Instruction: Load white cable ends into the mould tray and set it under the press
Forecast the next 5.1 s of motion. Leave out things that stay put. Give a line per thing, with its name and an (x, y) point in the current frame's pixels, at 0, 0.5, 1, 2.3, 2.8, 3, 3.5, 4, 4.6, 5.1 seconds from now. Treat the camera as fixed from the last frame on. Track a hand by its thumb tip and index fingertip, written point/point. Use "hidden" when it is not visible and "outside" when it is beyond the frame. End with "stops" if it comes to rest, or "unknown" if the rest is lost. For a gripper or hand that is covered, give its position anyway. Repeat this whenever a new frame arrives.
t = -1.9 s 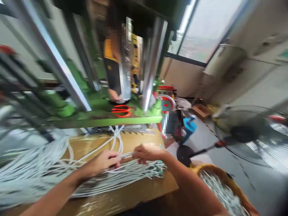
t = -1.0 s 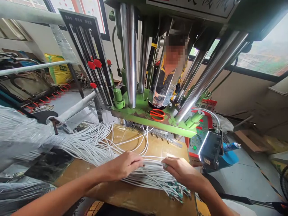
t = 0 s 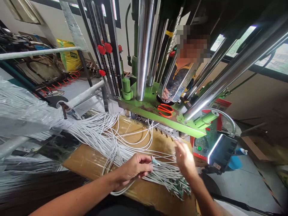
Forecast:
long metal mould tray: (166, 133) (169, 140) (159, 149) (158, 150) (159, 150) (159, 149) (159, 150) (160, 150) (160, 151) (163, 152)
small bunch of white cables: (149, 163) (146, 160) (149, 167) (149, 163) (146, 156) (149, 159) (149, 158) (147, 153) (147, 155) (148, 152)
left hand: (156, 168)/(152, 169) (152, 161)/(151, 166) (152, 168)/(157, 171) (155, 164)/(158, 166) (153, 155)/(152, 155) (152, 157)/(157, 158) (153, 155)/(159, 154) (153, 148)/(154, 147) (149, 146)/(156, 147) (155, 139)/(156, 139)
right hand: (174, 151)/(171, 142) (178, 151)/(175, 149) (161, 164)/(159, 153) (159, 166)/(159, 153) (159, 164)/(160, 152) (159, 164)/(161, 152) (159, 163)/(161, 151) (160, 162)/(160, 151) (159, 162)/(160, 151) (165, 165)/(166, 153)

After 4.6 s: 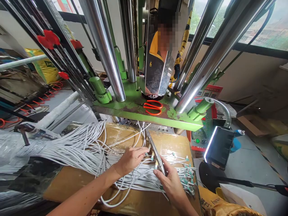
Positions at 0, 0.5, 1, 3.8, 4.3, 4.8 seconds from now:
long metal mould tray: (156, 154) (160, 152) (160, 152) (167, 158) stops
long metal mould tray: hidden hidden hidden hidden (163, 138) (172, 156)
small bunch of white cables: (145, 158) (144, 156) (146, 155) (151, 154) stops
small bunch of white cables: (142, 128) (142, 128) (142, 128) (137, 117) (151, 136) (156, 154)
left hand: (142, 152)/(151, 151) (146, 144)/(148, 142) (149, 145)/(153, 145) (136, 122)/(140, 122) (141, 141)/(139, 145) (148, 169)/(144, 173)
right hand: (154, 168)/(155, 154) (161, 170)/(162, 155) (161, 170)/(161, 155) unknown

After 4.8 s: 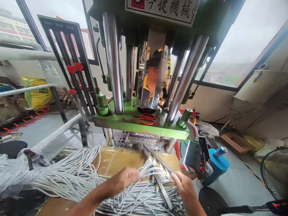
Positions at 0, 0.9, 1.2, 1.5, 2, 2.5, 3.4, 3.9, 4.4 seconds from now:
long metal mould tray: (161, 187) (160, 172) (154, 158) (147, 140) (145, 139) hidden hidden hidden hidden
small bunch of white cables: (145, 187) (146, 180) (143, 171) (142, 152) (139, 147) (138, 149) (139, 154) (137, 146) (139, 144)
left hand: (143, 181)/(139, 189) (106, 141)/(105, 136) (137, 155)/(136, 140) (135, 139)/(133, 134) (136, 130)/(134, 130) (139, 135)/(137, 132) (148, 133)/(146, 134) (125, 151)/(125, 154) (129, 144)/(133, 143)
right hand: (172, 173)/(174, 184) (161, 188)/(162, 174) (155, 169)/(154, 157) (152, 144)/(152, 138) unknown

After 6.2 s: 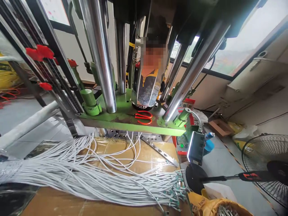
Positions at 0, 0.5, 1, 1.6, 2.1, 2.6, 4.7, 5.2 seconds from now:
long metal mould tray: (160, 151) (160, 151) (160, 151) (160, 151) (160, 151) (160, 151) (148, 166) (148, 169)
small bunch of white cables: hidden hidden hidden (146, 168) (142, 166) (144, 176) (145, 191) (145, 190)

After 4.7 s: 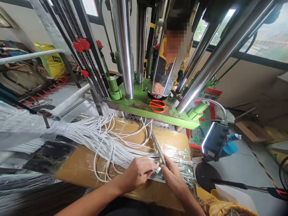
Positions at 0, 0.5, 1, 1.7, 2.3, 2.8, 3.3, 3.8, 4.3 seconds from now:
small bunch of white cables: (153, 168) (153, 168) (150, 159) (150, 158) (150, 158) (151, 157) (149, 153) (151, 155) (151, 149)
left hand: (153, 170)/(160, 172) (150, 172)/(159, 172) (154, 160)/(157, 156) (151, 157)/(157, 159) (150, 158)/(156, 158) (152, 154)/(157, 155) (152, 148)/(152, 147) (153, 149)/(158, 150) (151, 138)/(152, 134)
right hand: (161, 165)/(157, 156) (161, 166)/(159, 151) (157, 165)/(160, 150) (157, 164)/(160, 150) (157, 165)/(159, 150) (157, 163)/(158, 149) (162, 164)/(162, 151) (160, 165)/(161, 151) (165, 165)/(165, 150)

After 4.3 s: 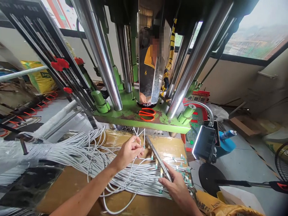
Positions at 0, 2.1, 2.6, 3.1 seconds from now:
small bunch of white cables: (140, 133) (141, 126) (140, 126) (136, 128)
left hand: (144, 149)/(145, 144) (142, 131)/(141, 127) (142, 131)/(141, 128) (128, 132)/(132, 132)

